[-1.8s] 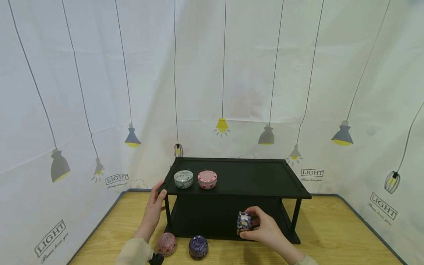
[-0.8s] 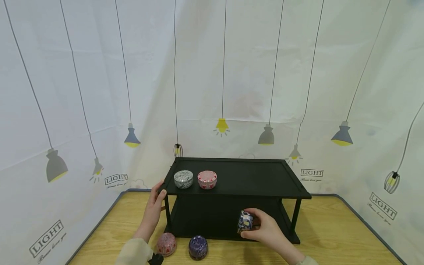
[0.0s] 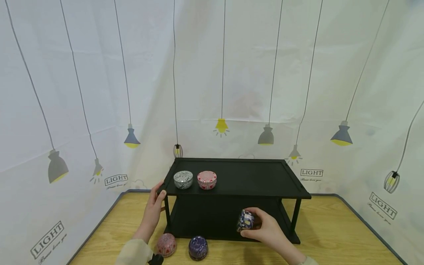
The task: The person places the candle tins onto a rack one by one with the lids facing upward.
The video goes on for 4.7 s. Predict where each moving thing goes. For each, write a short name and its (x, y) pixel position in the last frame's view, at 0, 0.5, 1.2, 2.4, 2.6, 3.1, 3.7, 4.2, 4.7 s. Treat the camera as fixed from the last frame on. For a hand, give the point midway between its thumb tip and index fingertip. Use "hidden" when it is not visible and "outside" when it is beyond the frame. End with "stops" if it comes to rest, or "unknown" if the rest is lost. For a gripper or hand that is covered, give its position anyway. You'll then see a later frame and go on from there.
navy candle tin with multicolored floral pattern: (246, 222) (246, 221) (246, 220) (247, 219) (247, 218) (247, 215) (243, 213) (241, 213) (241, 209)
right hand: (241, 215) (241, 215) (242, 214) (243, 213) (244, 211) (243, 209) (240, 207) (238, 207) (238, 204)

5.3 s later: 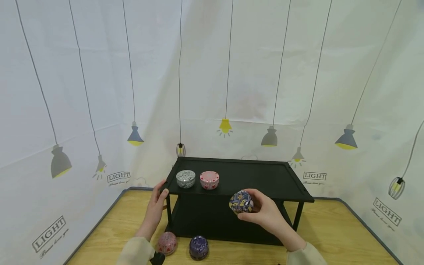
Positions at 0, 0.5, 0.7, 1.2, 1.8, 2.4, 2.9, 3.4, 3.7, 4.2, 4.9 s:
navy candle tin with multicolored floral pattern: (241, 202) (241, 197) (241, 195) (241, 187) (239, 181) (238, 180) (237, 180) stops
right hand: (238, 198) (239, 192) (239, 190) (238, 183) (237, 177) (237, 175) (236, 174) (234, 175) (234, 176) stops

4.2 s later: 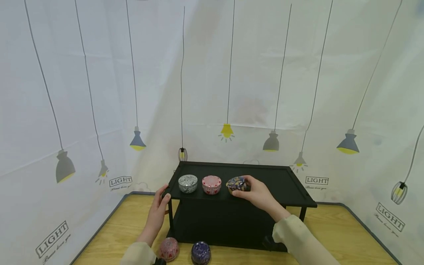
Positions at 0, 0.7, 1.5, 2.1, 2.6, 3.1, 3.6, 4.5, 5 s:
right hand: (236, 182) (236, 183) (237, 183) (239, 183) (246, 184) (250, 190) (242, 206) (221, 226) (212, 231)

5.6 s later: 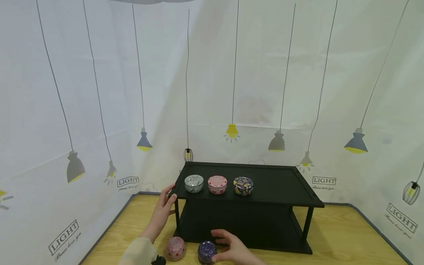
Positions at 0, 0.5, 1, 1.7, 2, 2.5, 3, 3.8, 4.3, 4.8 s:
right hand: (213, 235) (207, 238) (206, 241) (205, 246) (205, 246) (207, 246) (206, 245) (207, 244) (208, 243) (211, 242)

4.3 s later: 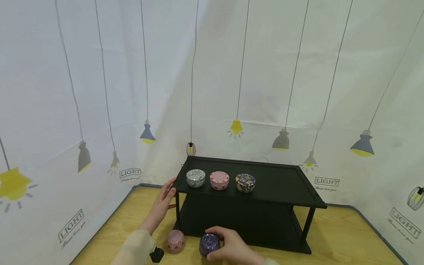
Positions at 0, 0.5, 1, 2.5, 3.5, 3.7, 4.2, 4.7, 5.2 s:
dark purple patterned candle tin: (209, 245) (213, 245) (215, 244) (215, 238) (216, 232) stops
right hand: (208, 238) (211, 237) (212, 235) (212, 229) (214, 226) stops

